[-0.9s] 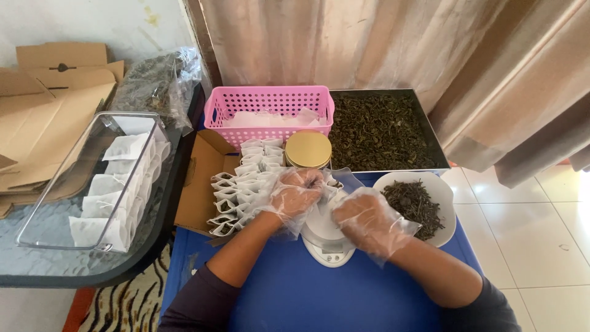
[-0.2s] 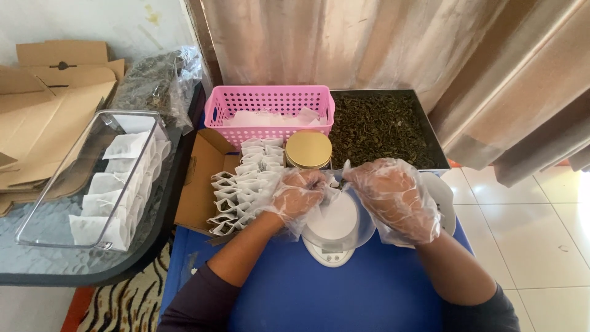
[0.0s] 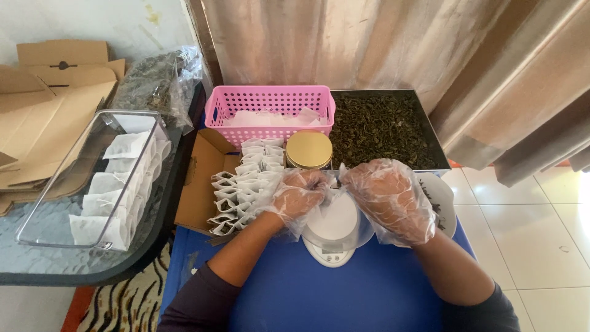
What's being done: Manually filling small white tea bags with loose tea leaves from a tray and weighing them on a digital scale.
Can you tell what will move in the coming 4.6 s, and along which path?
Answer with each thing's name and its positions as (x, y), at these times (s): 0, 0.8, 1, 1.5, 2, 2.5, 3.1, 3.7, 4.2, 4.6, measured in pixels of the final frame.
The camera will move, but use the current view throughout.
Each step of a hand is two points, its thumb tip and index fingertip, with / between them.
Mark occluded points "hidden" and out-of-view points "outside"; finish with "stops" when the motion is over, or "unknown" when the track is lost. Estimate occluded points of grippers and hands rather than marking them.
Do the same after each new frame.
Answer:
right hand: (336, 194)/(337, 196) (334, 192)/(336, 195) (338, 185)/(340, 190) (335, 188)/(337, 193) (337, 188)/(339, 194) (336, 184)/(338, 190) (333, 183)/(335, 191) (337, 184)/(328, 183) (339, 184)/(336, 185) (342, 188)/(333, 186)

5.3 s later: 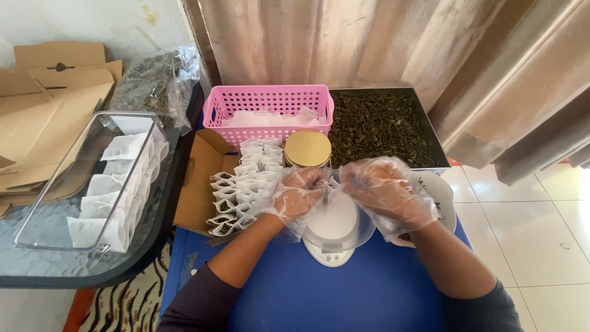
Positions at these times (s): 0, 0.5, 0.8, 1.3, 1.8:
right hand: (347, 175)/(341, 180) (343, 193)/(343, 194) (341, 185)/(339, 186) (389, 134)/(384, 136) (343, 123)/(353, 130)

